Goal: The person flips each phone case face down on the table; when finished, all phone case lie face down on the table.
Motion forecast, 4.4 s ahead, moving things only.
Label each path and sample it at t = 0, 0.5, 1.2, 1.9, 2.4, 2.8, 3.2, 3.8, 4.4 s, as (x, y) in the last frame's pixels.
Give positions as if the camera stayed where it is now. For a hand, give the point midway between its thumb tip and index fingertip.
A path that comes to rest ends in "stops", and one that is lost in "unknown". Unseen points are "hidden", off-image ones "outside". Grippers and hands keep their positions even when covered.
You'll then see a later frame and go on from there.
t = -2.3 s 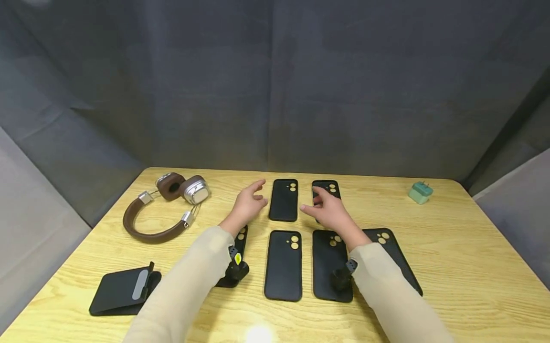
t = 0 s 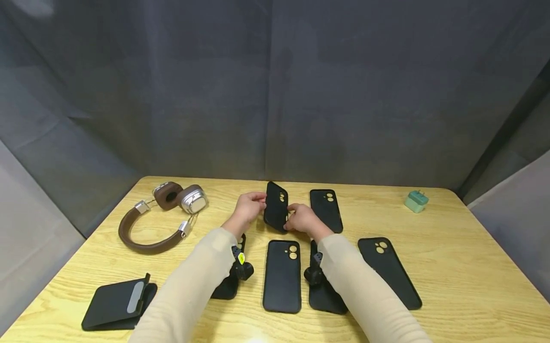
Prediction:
black phone case: (276, 207) (279, 206) (284, 206) (286, 206) (287, 206) (287, 203) (284, 198) (281, 196) (278, 206)
left hand: (275, 199) (282, 195) (289, 195) (294, 195) (297, 195) (288, 191) (280, 198) (280, 199) (276, 207)
right hand: (294, 215) (293, 216) (295, 213) (293, 203) (292, 205) (293, 200) (297, 197) (298, 200) (296, 213)

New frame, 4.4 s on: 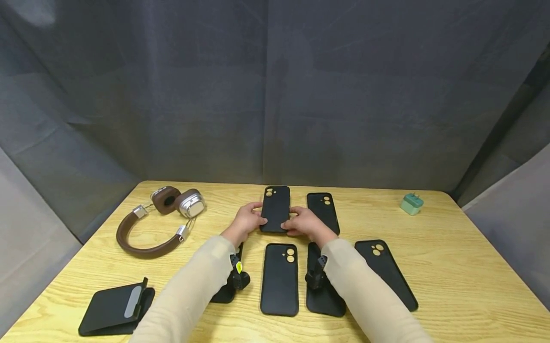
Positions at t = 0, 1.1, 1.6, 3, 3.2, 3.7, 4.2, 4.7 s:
black phone case: (323, 212) (323, 212) (323, 212) (323, 212) (323, 212) (323, 213) (320, 211) (313, 208)
left hand: (274, 210) (273, 214) (273, 213) (315, 213) (316, 215) (320, 216) (318, 209) (313, 201)
right hand: (293, 216) (290, 216) (291, 216) (341, 213) (342, 216) (342, 218) (339, 218) (328, 217)

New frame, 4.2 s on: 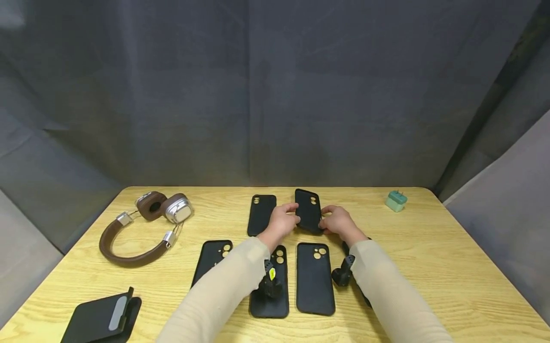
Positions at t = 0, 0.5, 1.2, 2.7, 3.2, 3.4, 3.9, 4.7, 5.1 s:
black phone case: (308, 212) (301, 208) (302, 208) (304, 208) (305, 204) (305, 203) (304, 200) (308, 206) (309, 212)
right hand: (328, 217) (316, 217) (313, 221) (310, 210) (314, 207) (317, 206) (322, 206) (324, 216) (325, 221)

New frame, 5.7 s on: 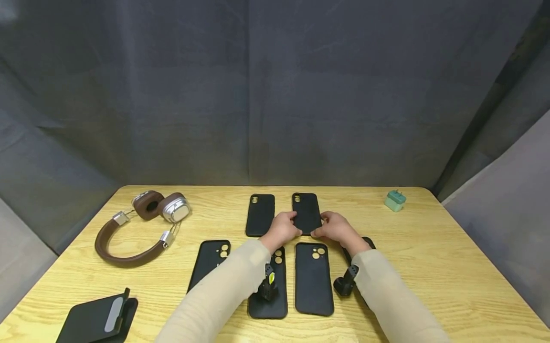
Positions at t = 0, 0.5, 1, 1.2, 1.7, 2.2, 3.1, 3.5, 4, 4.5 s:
left hand: (307, 219) (304, 215) (272, 225) (254, 231) (214, 248) (203, 259) (206, 259) (204, 257) (210, 250) (221, 246)
right hand: (324, 222) (324, 218) (311, 218) (294, 230) (254, 257) (235, 274) (231, 276) stops

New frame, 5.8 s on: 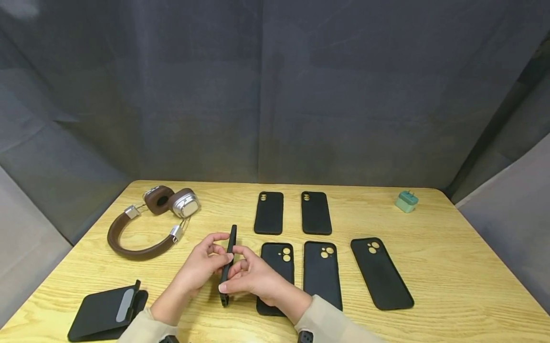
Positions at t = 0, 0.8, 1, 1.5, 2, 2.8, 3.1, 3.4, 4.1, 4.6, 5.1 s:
black phone case: (229, 265) (228, 264) (227, 260) (226, 255) (221, 260) (220, 272) stops
left hand: (241, 244) (239, 245) (230, 242) (229, 247) (221, 250) (222, 262) (223, 262) (221, 257) (247, 255) (267, 264) (271, 265)
right hand: (235, 263) (238, 263) (240, 259) (241, 257) (243, 259) (243, 276) (243, 276) (244, 273) (278, 260) (295, 265) (296, 268)

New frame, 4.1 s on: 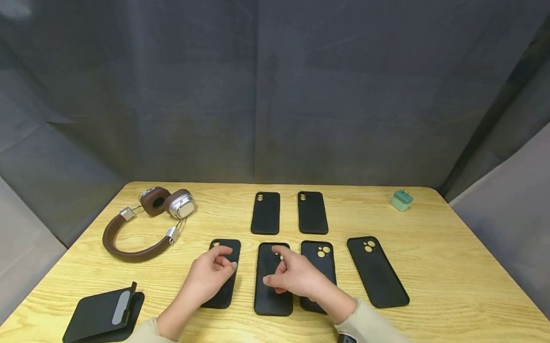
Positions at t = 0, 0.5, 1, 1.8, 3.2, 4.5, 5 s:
black phone case: (273, 278) (273, 278) (273, 278) (272, 278) (257, 271) (267, 274) (271, 272)
left hand: (244, 255) (264, 264) (268, 265) (266, 268) (260, 254) (281, 253) (287, 253)
right hand: (275, 260) (292, 264) (293, 267) (295, 267) (276, 266) (277, 268) (282, 272)

